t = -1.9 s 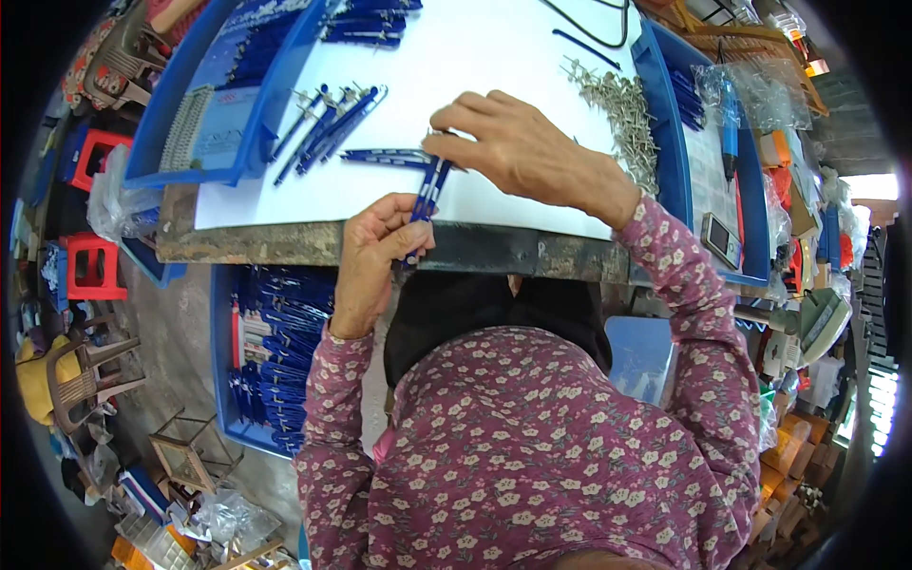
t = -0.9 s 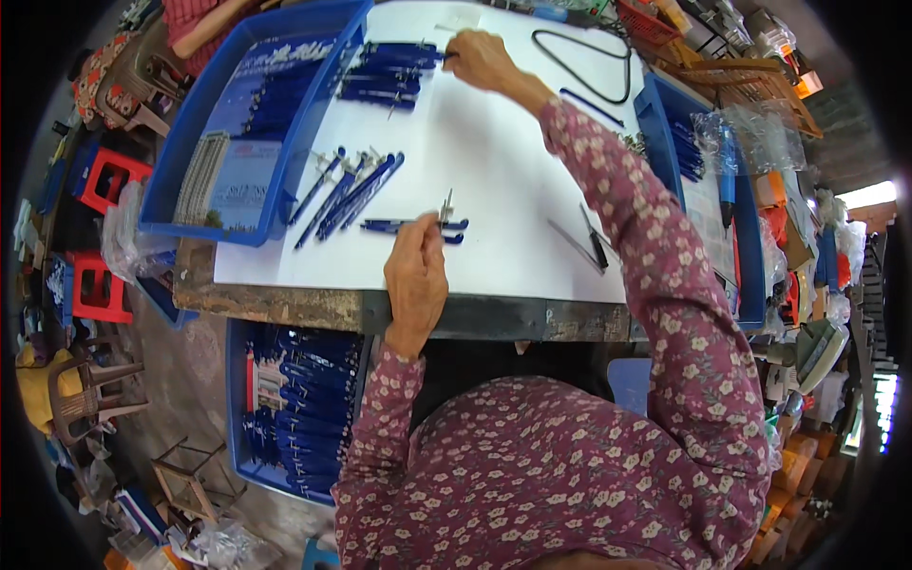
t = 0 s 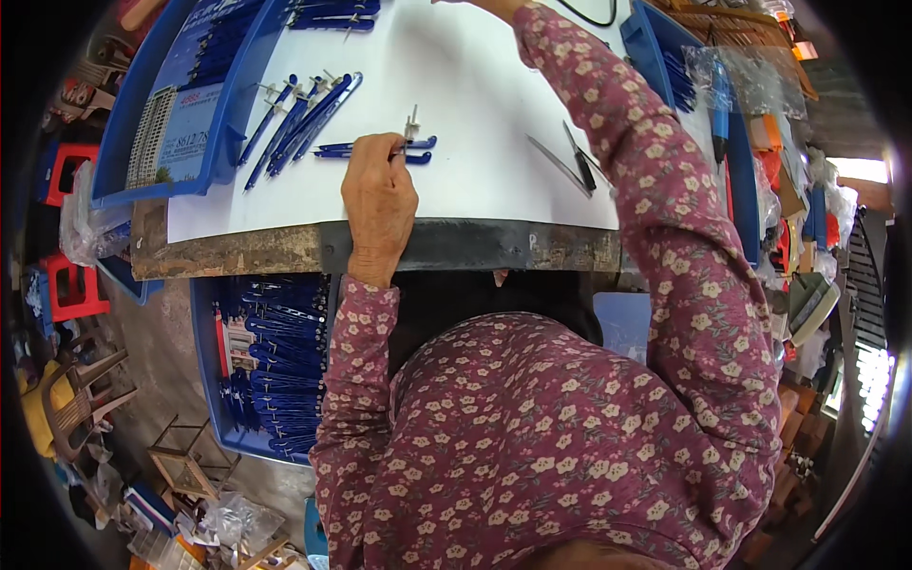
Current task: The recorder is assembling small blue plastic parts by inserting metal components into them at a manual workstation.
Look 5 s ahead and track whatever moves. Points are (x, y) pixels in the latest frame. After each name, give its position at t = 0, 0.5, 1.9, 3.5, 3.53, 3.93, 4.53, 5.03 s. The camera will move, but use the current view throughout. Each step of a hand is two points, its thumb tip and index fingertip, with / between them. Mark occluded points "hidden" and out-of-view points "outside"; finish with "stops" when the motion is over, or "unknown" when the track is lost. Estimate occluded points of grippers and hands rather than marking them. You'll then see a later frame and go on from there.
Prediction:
blue compass leg with metal thumbwheel screw: (351, 154) (377, 154) (418, 197) (552, 238) (554, 239) (538, 244) (543, 250) (557, 243)
blue plastic compass leg: hidden hidden hidden (559, 216) (561, 217) (554, 221) (561, 219) (567, 199)
left hand: (399, 159)/(399, 140) (393, 162)/(402, 148) (426, 177)/(419, 162) (546, 197)/(546, 185) (546, 197)/(546, 185) (533, 200)/(534, 188) (529, 205)/(539, 199) (544, 203)/(551, 199)
right hand: outside (628, 80)/(621, 67) (657, 98)/(661, 88) (568, 183)/(523, 176) (569, 184)/(526, 177) (559, 194)/(529, 179) (559, 206)/(545, 196) (568, 204)/(563, 182)

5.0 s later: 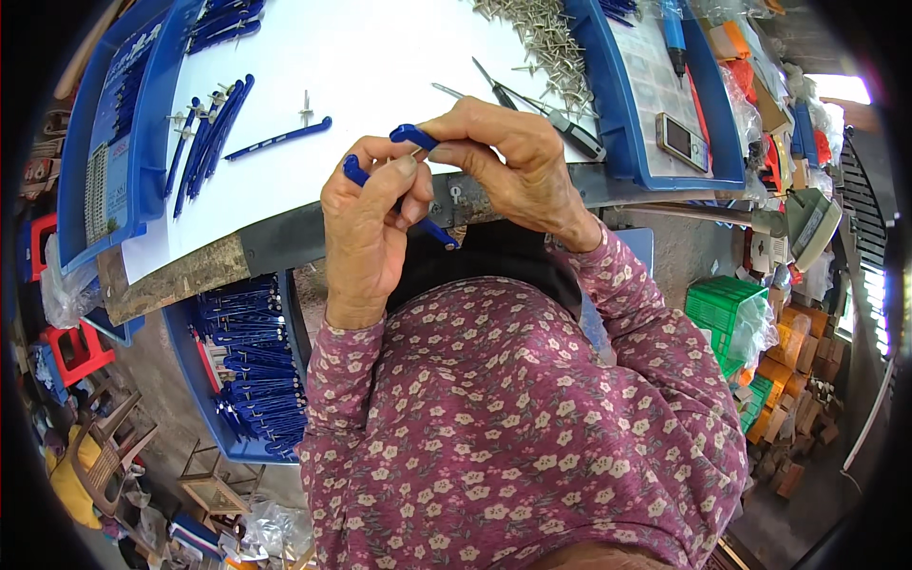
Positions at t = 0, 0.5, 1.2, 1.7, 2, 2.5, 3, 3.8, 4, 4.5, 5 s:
blue compass leg with metal thumbwheel screw: (399, 207) (347, 190) (354, 192) (365, 202) (365, 203) (388, 188) (373, 190) (351, 153) (357, 164) (408, 155) (400, 159)
blue plastic compass leg: (432, 147) (429, 158) (417, 158) (420, 182) (440, 197) (418, 90) (396, 129) (435, 121) (455, 85) (464, 136) (458, 147)
left hand: (401, 159)/(413, 152) (395, 150)/(389, 148) (381, 139)/(388, 129) (384, 150)/(393, 143) (390, 154)/(395, 151) (407, 167)/(401, 165) (411, 162)/(404, 158) (411, 126)/(408, 115) (421, 125)/(415, 116) (451, 120)/(451, 105) (443, 127)/(444, 116)
right hand: (438, 152)/(419, 129) (413, 146)/(397, 128) (411, 138)/(385, 104) (425, 147)/(389, 112) (429, 159)/(395, 127) (417, 148)/(418, 158) (403, 119)/(385, 119) (423, 135)/(401, 123) (468, 92)/(433, 90) (485, 93)/(437, 94) (469, 104)/(437, 107)

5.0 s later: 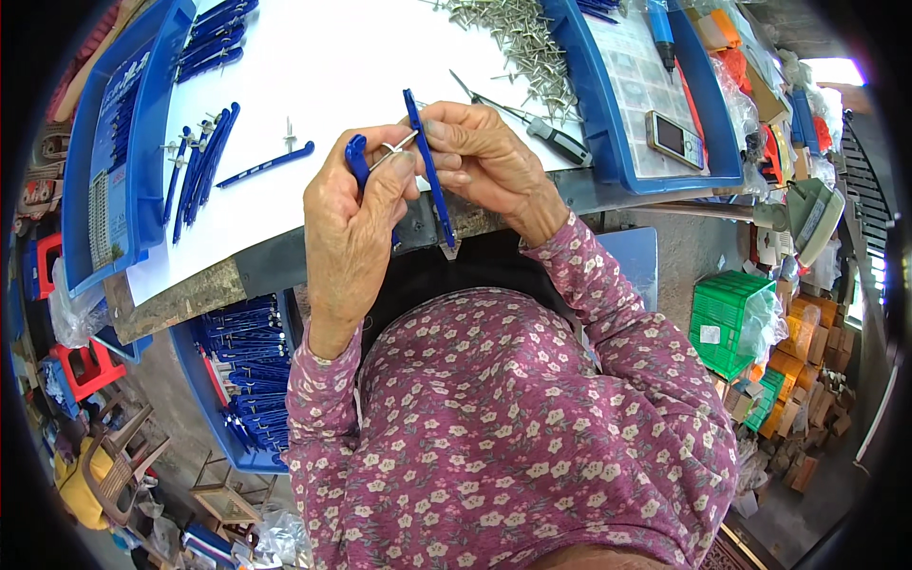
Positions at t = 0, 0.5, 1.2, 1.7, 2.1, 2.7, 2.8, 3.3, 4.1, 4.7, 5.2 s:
blue compass leg with metal thumbwheel screw: (368, 185) (370, 184) (365, 191) (352, 210) (354, 215) (351, 202) (370, 197) (280, 226) (315, 241) (309, 242) (303, 243)
blue plastic compass leg: (429, 167) (427, 184) (425, 192) (422, 200) (418, 207) (425, 199) (428, 200) (430, 207) (428, 215) (422, 218) (412, 228)
left hand: (405, 150)/(410, 137) (407, 167)/(405, 155) (407, 170)/(397, 163) (394, 179)/(391, 173) (397, 181)/(390, 174) (397, 175)/(392, 172) (397, 182)/(392, 179) (223, 172)/(239, 124) (296, 220)/(272, 178) unknown
right hand: (437, 122)/(406, 127) (426, 138)/(395, 143) (427, 151)/(407, 160) (410, 172)/(402, 169) (411, 169)/(398, 168) (416, 160)/(397, 157) (414, 161)/(398, 157) (426, 159)/(387, 166) (423, 171)/(386, 175) (419, 174)/(385, 181) (405, 193)/(379, 193)

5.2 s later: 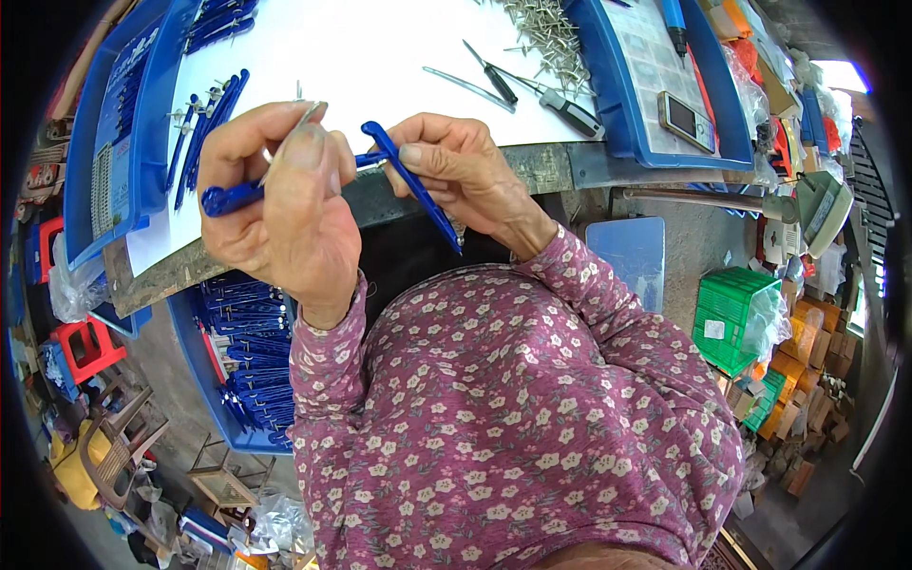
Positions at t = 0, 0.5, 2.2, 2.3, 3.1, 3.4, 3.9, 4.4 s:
blue compass leg with metal thumbwheel screw: (299, 178) (389, 204) (331, 159) (343, 163) (403, 176) (402, 183) (425, 203) (419, 201)
blue plastic compass leg: (416, 185) (421, 143) (424, 141) (428, 144) (468, 159) (466, 158) (472, 152) (457, 143)
left hand: (293, 146)/(284, 109) (453, 230)/(440, 193) (373, 129)/(387, 120) (384, 131)/(396, 121) (445, 141)/(447, 129) (440, 144)/(445, 135) (426, 151)/(446, 146) (425, 159)/(431, 151)
right hand: (411, 148)/(384, 150) (423, 114)/(394, 111) (439, 95)/(406, 101) (443, 99)/(411, 104) (477, 126)/(452, 126) (464, 132)/(452, 130) (467, 152)/(462, 140) (463, 157)/(459, 138)

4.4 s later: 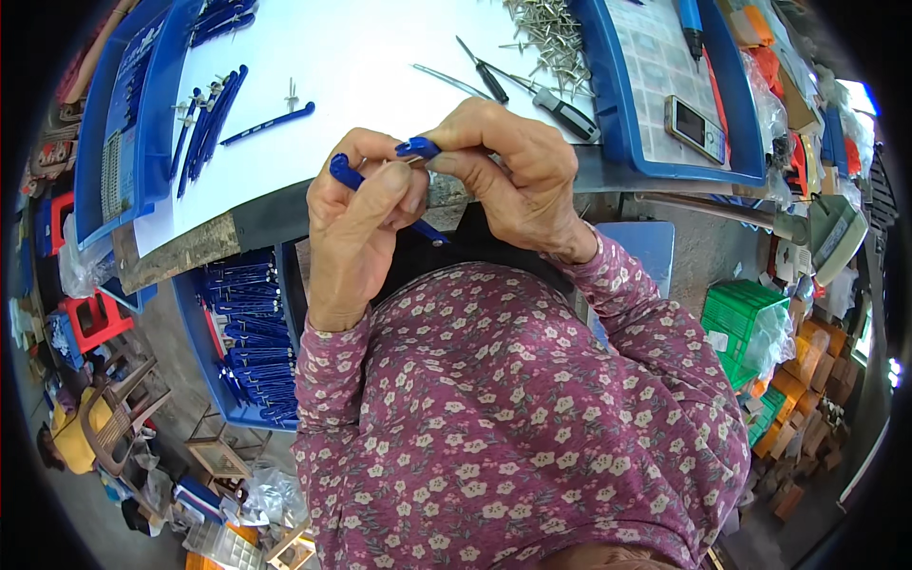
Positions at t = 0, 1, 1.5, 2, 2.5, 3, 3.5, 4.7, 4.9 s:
blue compass leg with metal thumbwheel screw: (386, 205) (327, 199) (332, 186) (365, 179) (371, 181) (363, 177) (352, 184) (350, 204) (344, 201)
blue plastic compass leg: (426, 148) (382, 167) (401, 168) (421, 178) (431, 188) (428, 178) (420, 180) (406, 187) (411, 186)
left hand: (393, 165)/(401, 155) (369, 162)/(361, 158) (372, 154)/(374, 149) (402, 158)/(391, 150) (405, 164)/(398, 155) (407, 161)/(402, 152) (398, 160)/(396, 155) (394, 179)/(386, 173) (392, 176)/(384, 169)
right hand: (433, 161)/(427, 144) (370, 151)/(365, 138) (390, 138)/(378, 132) (414, 143)/(400, 139) (418, 151)/(411, 146) (428, 133)/(405, 140) (418, 143)/(400, 145) (403, 166)/(399, 163) (403, 160)/(398, 156)

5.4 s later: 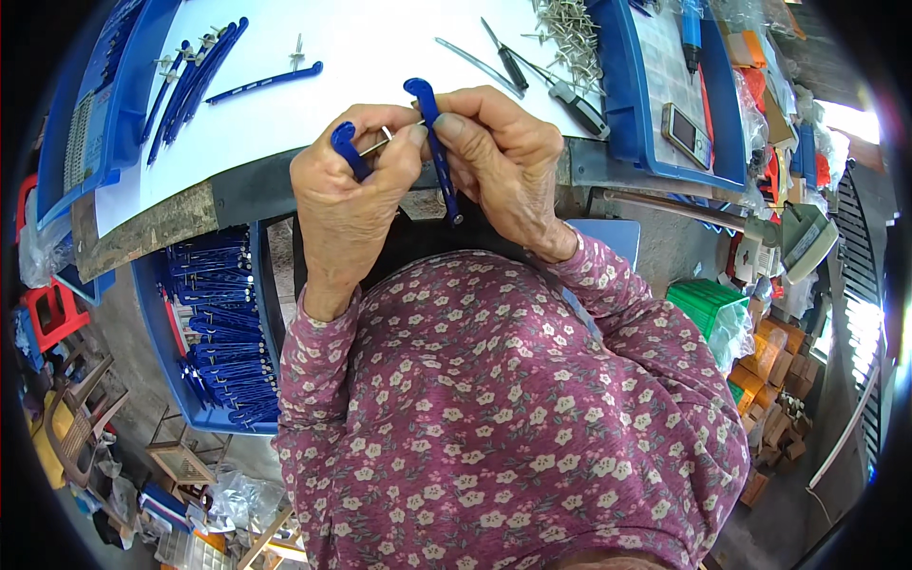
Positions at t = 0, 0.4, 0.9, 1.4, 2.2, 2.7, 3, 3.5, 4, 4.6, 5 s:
blue compass leg with metal thumbwheel screw: (358, 164) (355, 163) (358, 177) (359, 181) (359, 153) (393, 139) (386, 99) (365, 44) (378, 21) (387, 35) (381, 26)
blue plastic compass leg: (437, 150) (432, 149) (424, 157) (428, 174) (467, 73) (411, 81) (411, 48) (463, 32) (462, 42) (504, 10) (465, 28)
left hand: (415, 133)/(415, 122) (412, 134)/(413, 120) (399, 133)/(404, 128) (401, 136)/(409, 135) (421, 138)/(419, 141) (428, 130)/(417, 137) (425, 92)/(415, 97) (435, 36)/(434, 41) (443, 11)/(441, 14) (436, 29)/(435, 35) (442, 26)/(441, 30)
right hand: (438, 119)/(424, 106) (439, 120)/(422, 101) (432, 126)/(422, 90) (452, 132)/(419, 119) (441, 134)/(426, 121) (432, 99)/(447, 132) (434, 54)/(421, 74) (469, 45)/(437, 26) outside (459, 32)/(432, 10) outside/(443, 42)

